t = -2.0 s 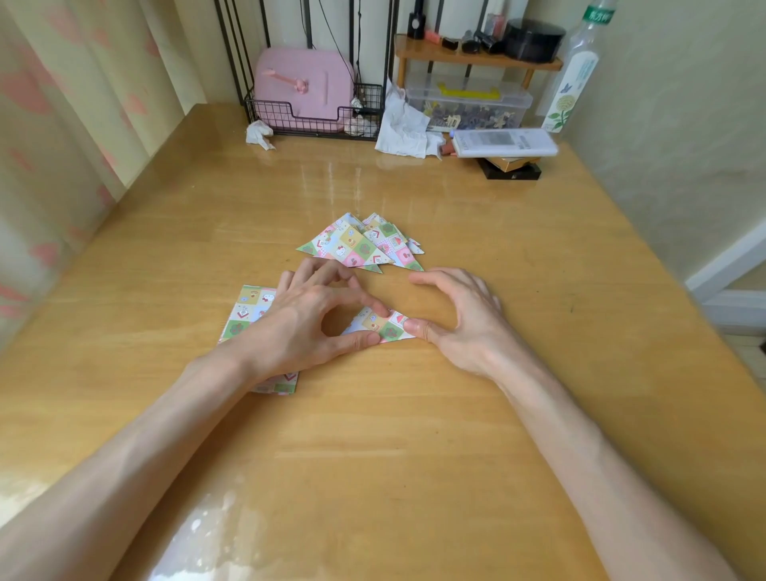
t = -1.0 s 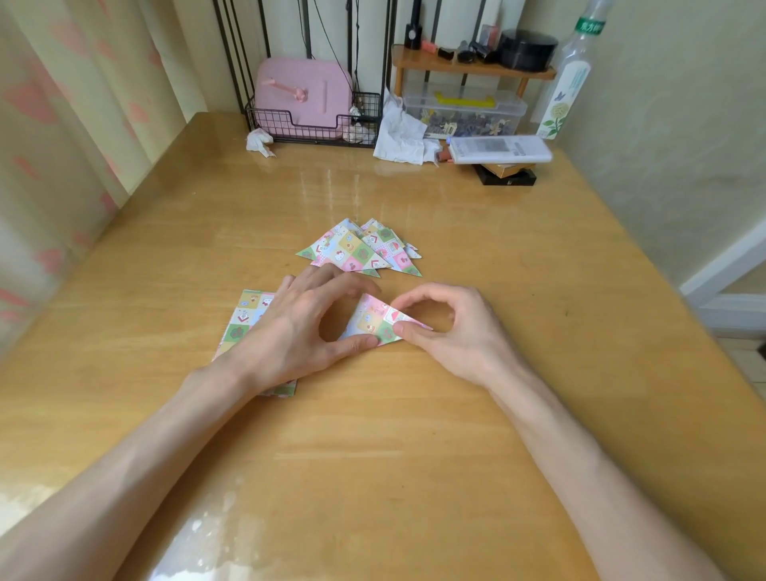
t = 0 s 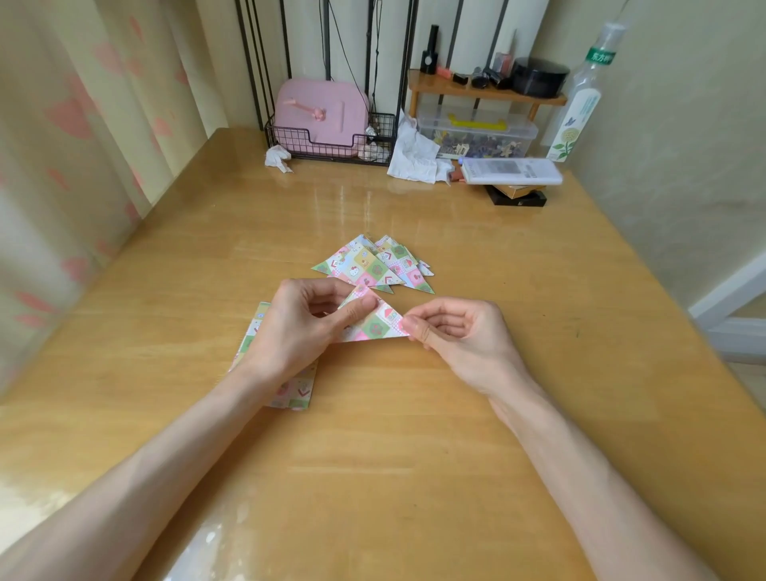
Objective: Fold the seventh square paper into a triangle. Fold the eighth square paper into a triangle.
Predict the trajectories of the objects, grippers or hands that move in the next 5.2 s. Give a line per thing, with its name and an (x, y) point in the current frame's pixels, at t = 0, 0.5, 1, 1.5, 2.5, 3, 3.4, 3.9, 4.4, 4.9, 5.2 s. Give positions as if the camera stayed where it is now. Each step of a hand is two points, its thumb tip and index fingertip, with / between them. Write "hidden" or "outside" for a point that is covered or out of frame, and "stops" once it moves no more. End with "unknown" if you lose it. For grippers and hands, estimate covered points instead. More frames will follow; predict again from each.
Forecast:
patterned folded paper triangle: (370, 319) (412, 282) (421, 283) stops
patterned square paper with white back: (287, 376) (287, 376) (287, 376) (258, 363) (377, 303) (383, 312) (393, 300) (396, 338) (403, 340) (410, 340) (410, 339)
left hand: (373, 296)/(371, 300) (329, 270)/(335, 265) (292, 261)/(304, 249) (285, 267)/(303, 251) (336, 298)/(346, 287) (351, 309)/(361, 279) (358, 317)/(386, 310) (386, 354)/(388, 344) (398, 349)/(381, 365) (396, 345)/(405, 342) (395, 349)/(402, 344)
right hand: (406, 321)/(408, 322) (446, 283)/(451, 284) (362, 330)/(364, 320) (286, 380)/(296, 351) (442, 299)/(444, 284) (373, 378)/(382, 325) (417, 346)/(408, 343) (449, 357)/(440, 354) (442, 353)/(440, 358) (430, 339)/(430, 338) (429, 338)/(429, 340)

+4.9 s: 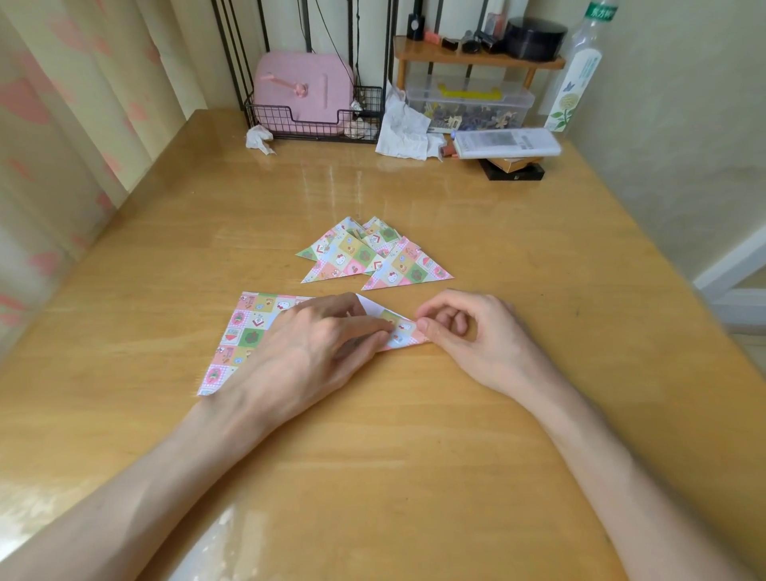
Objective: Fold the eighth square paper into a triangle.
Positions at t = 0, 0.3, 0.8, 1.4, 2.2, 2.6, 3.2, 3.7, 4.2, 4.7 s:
left hand: (384, 333)/(394, 329) (383, 336)/(392, 331) (385, 336)/(389, 336) (385, 334)/(386, 336) (386, 335)/(389, 335) (394, 320)/(380, 327) (397, 329)/(388, 327) stops
right hand: (421, 324)/(421, 323) (421, 323)/(420, 326) (419, 323)/(419, 320) (420, 322)/(417, 320) (419, 324)/(417, 320) (417, 325)/(417, 322) (437, 304)/(436, 282) (436, 316)/(430, 299) (433, 319)/(424, 305) (428, 323)/(427, 299)

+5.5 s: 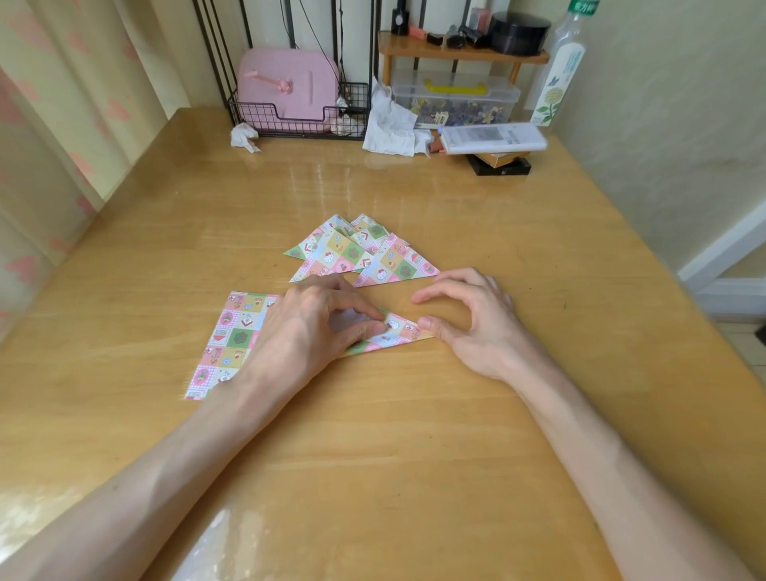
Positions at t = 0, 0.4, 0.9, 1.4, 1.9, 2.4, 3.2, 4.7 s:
patterned square paper with white back: (387, 333) (387, 334) (385, 334) (382, 334) (381, 333) (379, 329) (372, 331) (354, 331)
left hand: (388, 324)/(382, 318) (387, 325)/(381, 318) (388, 325)/(381, 318) (387, 325)/(381, 316) (384, 330)/(382, 315) (390, 340)/(379, 315) (366, 358)/(379, 320) (320, 340)/(360, 316)
right hand: (419, 319)/(411, 298) (450, 273)/(427, 278) (403, 324)/(411, 294) (394, 324)/(407, 295) (387, 327)/(402, 293) (388, 326)/(402, 293) (388, 327)/(402, 293) (321, 353)/(360, 338)

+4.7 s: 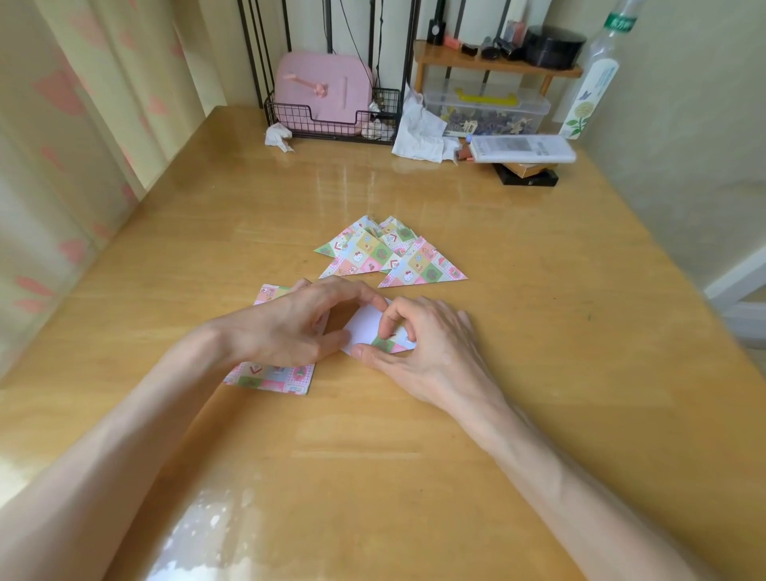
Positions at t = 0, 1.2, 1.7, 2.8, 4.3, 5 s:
patterned square paper with white back: (382, 329) (395, 327) (398, 331) (398, 331) (386, 330) (384, 330)
left hand: (348, 336)/(388, 315) (397, 352)/(403, 323) (403, 347)/(404, 324) (397, 345)/(404, 322) (345, 347)/(390, 308) (350, 353)/(391, 308)
right hand: (350, 349)/(387, 336) (385, 336)/(415, 287) (422, 325)/(459, 269) (396, 343)/(417, 320) (358, 346)/(394, 326) (354, 352)/(395, 323)

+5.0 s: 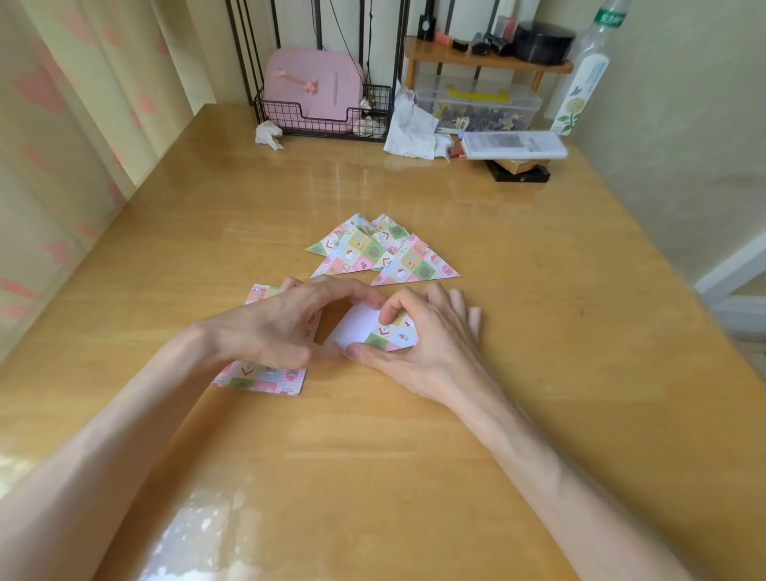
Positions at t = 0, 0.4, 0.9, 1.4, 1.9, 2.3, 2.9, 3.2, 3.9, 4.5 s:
patterned square paper with white back: (377, 328) (383, 325) (389, 325) (387, 327) (390, 328) (386, 327) (386, 331) (383, 317) (412, 338) (403, 320)
left hand: (342, 352)/(383, 306) (374, 349)/(389, 303) (388, 352)/(395, 303) (388, 352)/(394, 309) (387, 349)/(401, 321) (390, 358)/(394, 305) (367, 302)/(381, 281) (360, 289)/(365, 283) (392, 375)/(396, 360) (393, 351)/(387, 348)
right hand: (347, 351)/(387, 321) (369, 336)/(396, 314) (385, 338)/(417, 289) (415, 328)/(436, 286) (436, 325)/(446, 298) (418, 325)/(422, 317) (419, 308)/(420, 297) (432, 298)/(438, 274) (446, 302)/(428, 289) (433, 301)/(428, 292)

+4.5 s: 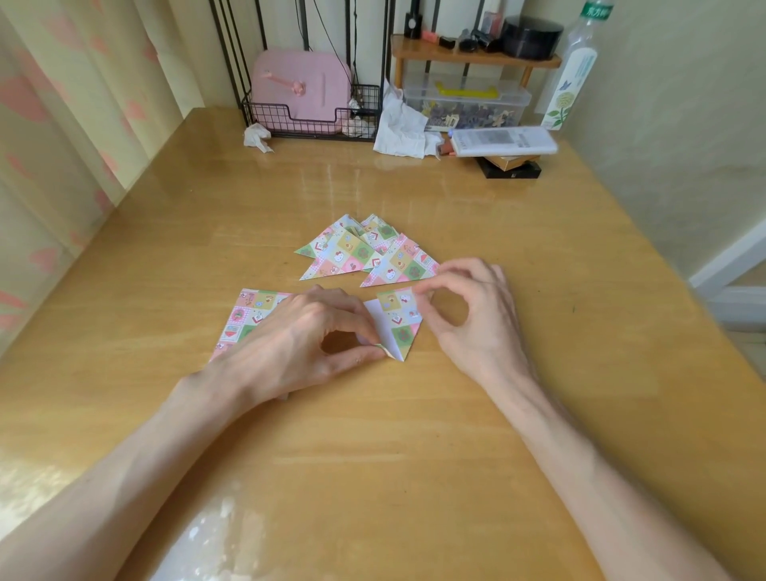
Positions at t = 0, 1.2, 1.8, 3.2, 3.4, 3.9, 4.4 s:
left hand: (382, 353)/(377, 349) (398, 348)/(384, 346) (397, 344)/(375, 345) (391, 350)/(373, 338) (391, 350)/(374, 340) (374, 346)/(371, 341) (375, 347)/(372, 339)
right hand: (423, 301)/(417, 292) (403, 353)/(402, 333) (401, 357)/(402, 332) (392, 355)/(397, 333) (390, 353)/(396, 333) (381, 350)/(393, 336) (372, 351)/(390, 335)

